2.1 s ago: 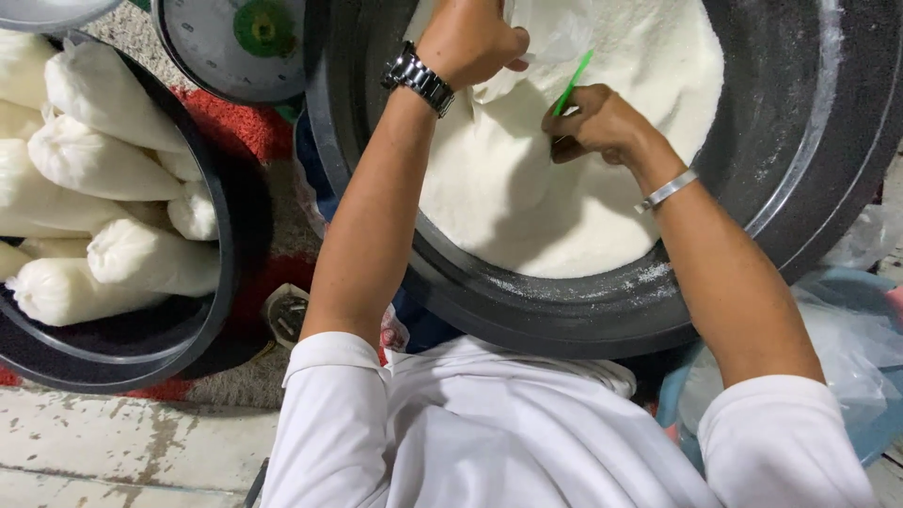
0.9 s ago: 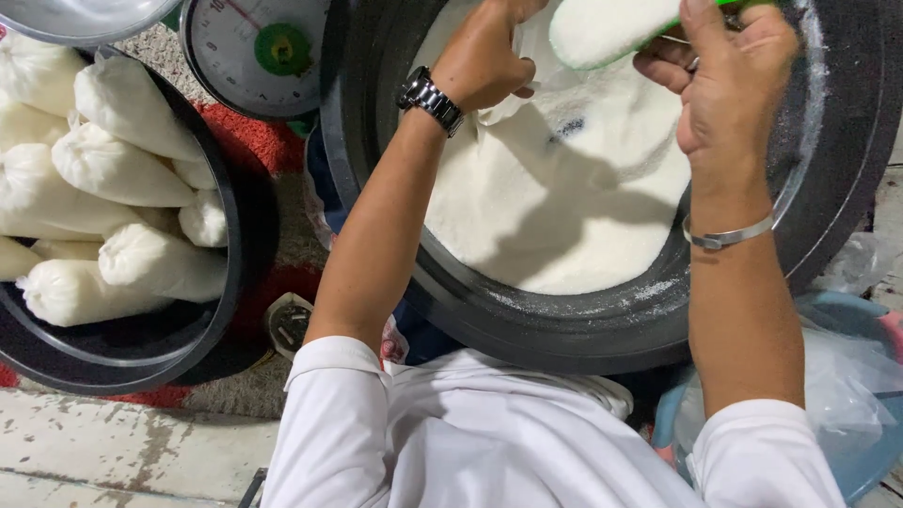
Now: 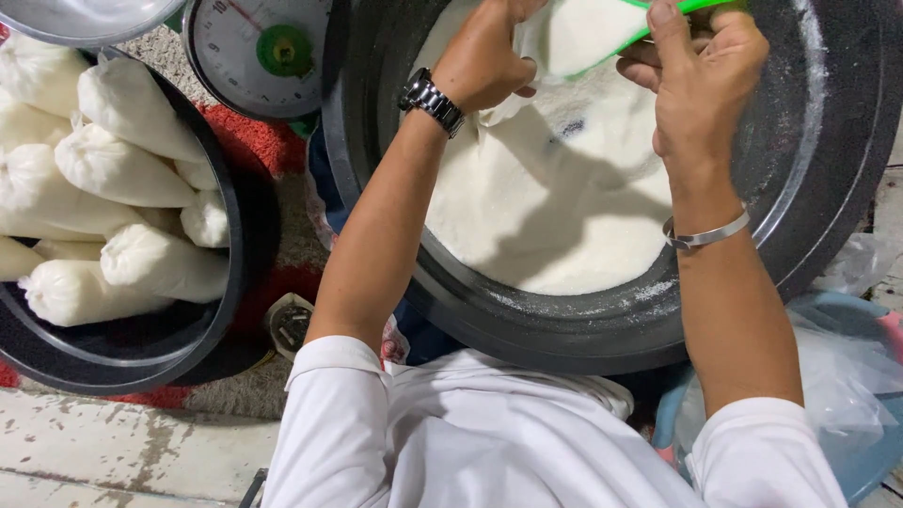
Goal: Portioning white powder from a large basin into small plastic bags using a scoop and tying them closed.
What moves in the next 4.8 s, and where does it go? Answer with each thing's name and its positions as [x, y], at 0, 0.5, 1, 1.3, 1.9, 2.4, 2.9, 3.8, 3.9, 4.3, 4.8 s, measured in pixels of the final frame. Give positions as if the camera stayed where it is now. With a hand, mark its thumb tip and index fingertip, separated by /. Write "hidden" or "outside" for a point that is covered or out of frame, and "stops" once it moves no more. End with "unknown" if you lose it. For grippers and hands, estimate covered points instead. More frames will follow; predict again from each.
green plastic scoop: [621, 28] [618, 27] [616, 25] [613, 24] [611, 23] [610, 23] [615, 19] [629, 126] [590, 141] [555, 133] [622, 91]
small clear plastic bag: [536, 73] [536, 73] [536, 71] [536, 70] [537, 70] [536, 70] [541, 68] [557, 69] [557, 69] [553, 71] [551, 64]
left hand: [520, 71]/[546, 9] [524, 68]/[544, 9] [522, 70]/[552, 1] [524, 71]/[554, 3] [522, 69]/outside [520, 71]/outside [516, 65]/[533, 22] [520, 80]/[539, 21] [525, 79]/[540, 23] [525, 79]/[529, 28] [519, 79]/[546, 5]
right hand: [657, 5]/[665, 10] [658, 4]/[663, 11] [648, 5]/[655, 12] [652, 3]/[657, 9] [640, 10]/[649, 12] [630, 17]/[640, 22] [650, 16]/[671, 23] [636, 118]/[642, 117] [598, 132]/[603, 129] [541, 159]/[540, 159] [640, 69]/[638, 67]

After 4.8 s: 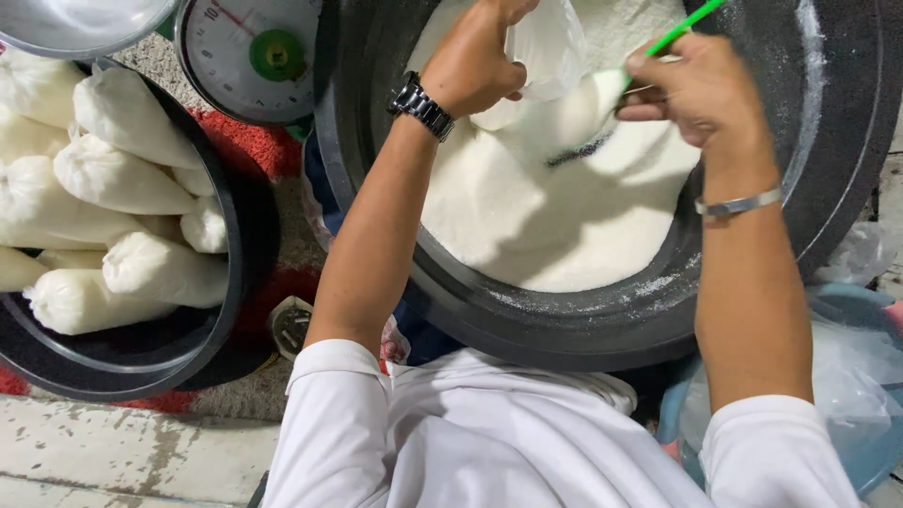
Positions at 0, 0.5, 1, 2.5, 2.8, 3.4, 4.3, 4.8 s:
green plastic scoop: [615, 85] [650, 18] [605, 23] [602, 21] [602, 20] [600, 17] stops
small clear plastic bag: [542, 59] [534, 61] [522, 74] stops
right hand: [632, 62]/[630, 60] outside outside outside/[647, 2] outside/[647, 4] outside/[644, 1] outside/[639, 7] [625, 4]/[639, 4]

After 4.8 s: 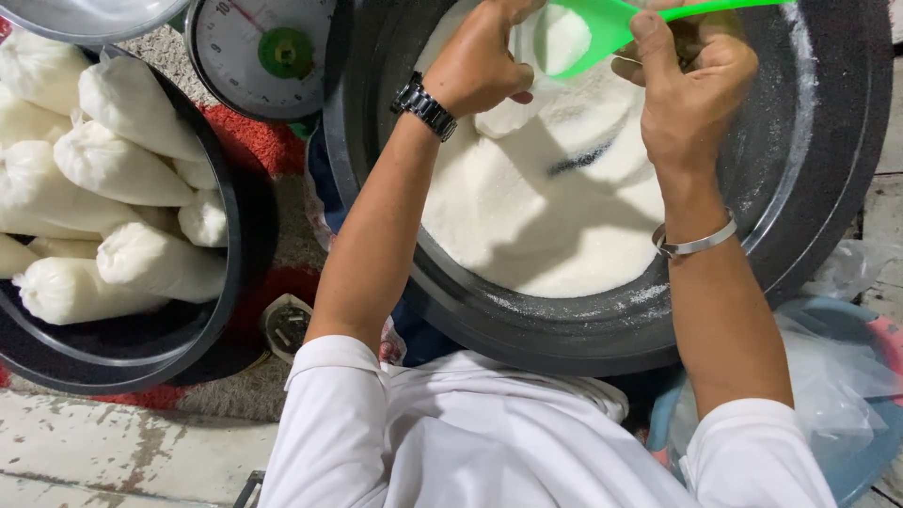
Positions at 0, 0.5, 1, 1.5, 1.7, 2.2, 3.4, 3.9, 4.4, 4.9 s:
green plastic scoop: [608, 27] [608, 25] [608, 26] [675, 28] [665, 49] [568, 121] [674, 30] [631, 18] [620, 29] [619, 28]
right hand: [637, 19]/[649, 21] [632, 20]/[642, 21] [637, 28]/[655, 21] [705, 17]/[714, 14] [682, 41]/[690, 35] [563, 124]/[560, 121] outside outside [661, 5]/[664, 8] [660, 4]/[664, 7]

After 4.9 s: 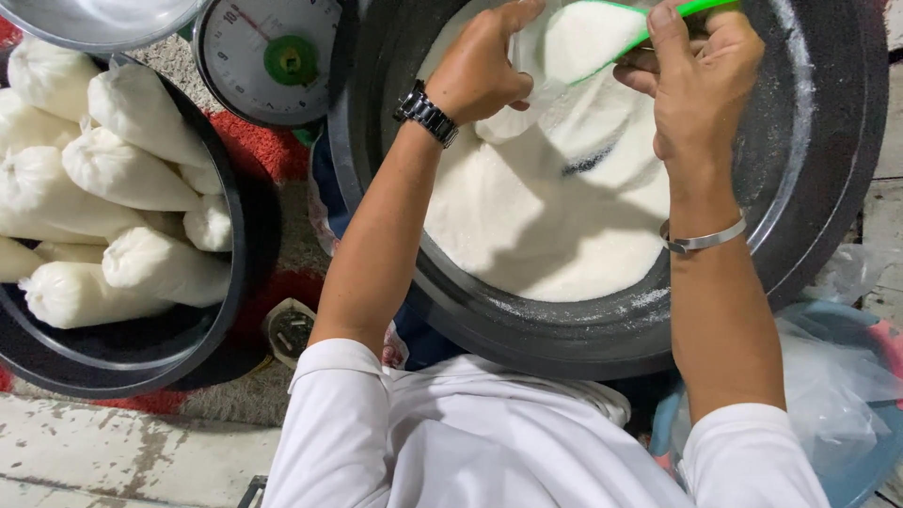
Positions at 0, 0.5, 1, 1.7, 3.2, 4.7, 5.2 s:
green plastic scoop: [618, 34] [617, 32] [617, 32] [614, 31] [607, 26] [646, 12] [564, 99]
right hand: [657, 11]/[662, 14] [657, 8]/[660, 12] [657, 6]/[663, 15] [654, 7]/[659, 14] [644, 7]/[649, 11] [707, 5]/[713, 23] [562, 107]/[553, 66]

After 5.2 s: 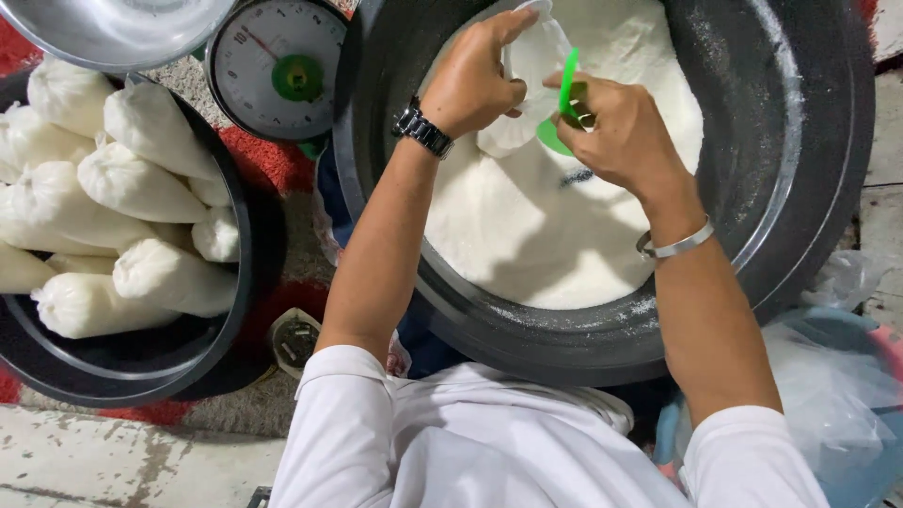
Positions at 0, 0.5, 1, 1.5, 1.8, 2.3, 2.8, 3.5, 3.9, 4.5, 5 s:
green plastic scoop: [563, 113] [567, 103] [623, 93] [549, 147] [553, 143] [653, 71] [633, 24] [615, 37] [611, 38] stops
small clear plastic bag: [532, 78] [531, 80] [542, 82] [552, 91] [548, 87] [536, 78] [529, 82] stops
left hand: [510, 90]/[531, 18] [502, 85]/[515, 42] [508, 91]/[530, 24] [529, 92]/[524, 81] [525, 87]/[527, 66] [517, 87]/[533, 14] [520, 91]/[533, 19] [523, 91]/[537, 17] [525, 91]/[537, 12] stops
right hand: [562, 120]/[552, 82] [566, 104]/[566, 90] [636, 80]/[638, 65] [542, 170]/[540, 162] [538, 157]/[538, 162] [686, 51]/[684, 47] [702, 1]/outside [658, 19]/[662, 19] [653, 21]/[658, 21] [645, 20]/[652, 24] [644, 22]/[651, 24]

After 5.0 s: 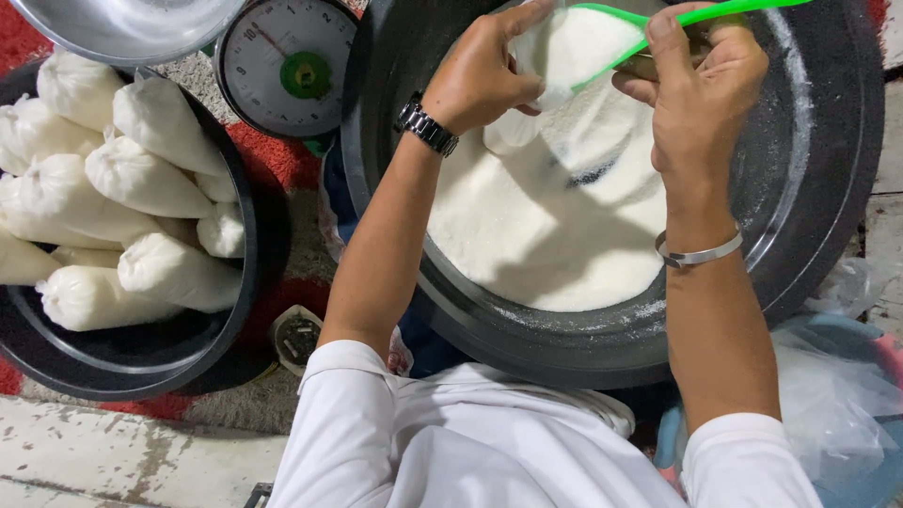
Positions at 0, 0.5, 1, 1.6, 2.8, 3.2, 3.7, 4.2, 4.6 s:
green plastic scoop: [615, 37] [611, 37] [610, 37] [610, 35] [607, 36] [604, 35] [598, 39] [665, 20] [648, 84]
right hand: [655, 20]/[661, 22] [648, 19]/[654, 21] [648, 18]/[653, 21] [651, 20]/[656, 23] [644, 22]/[644, 23] [643, 23]/[647, 23] [615, 42]/[624, 24] outside [665, 74]/[669, 67]

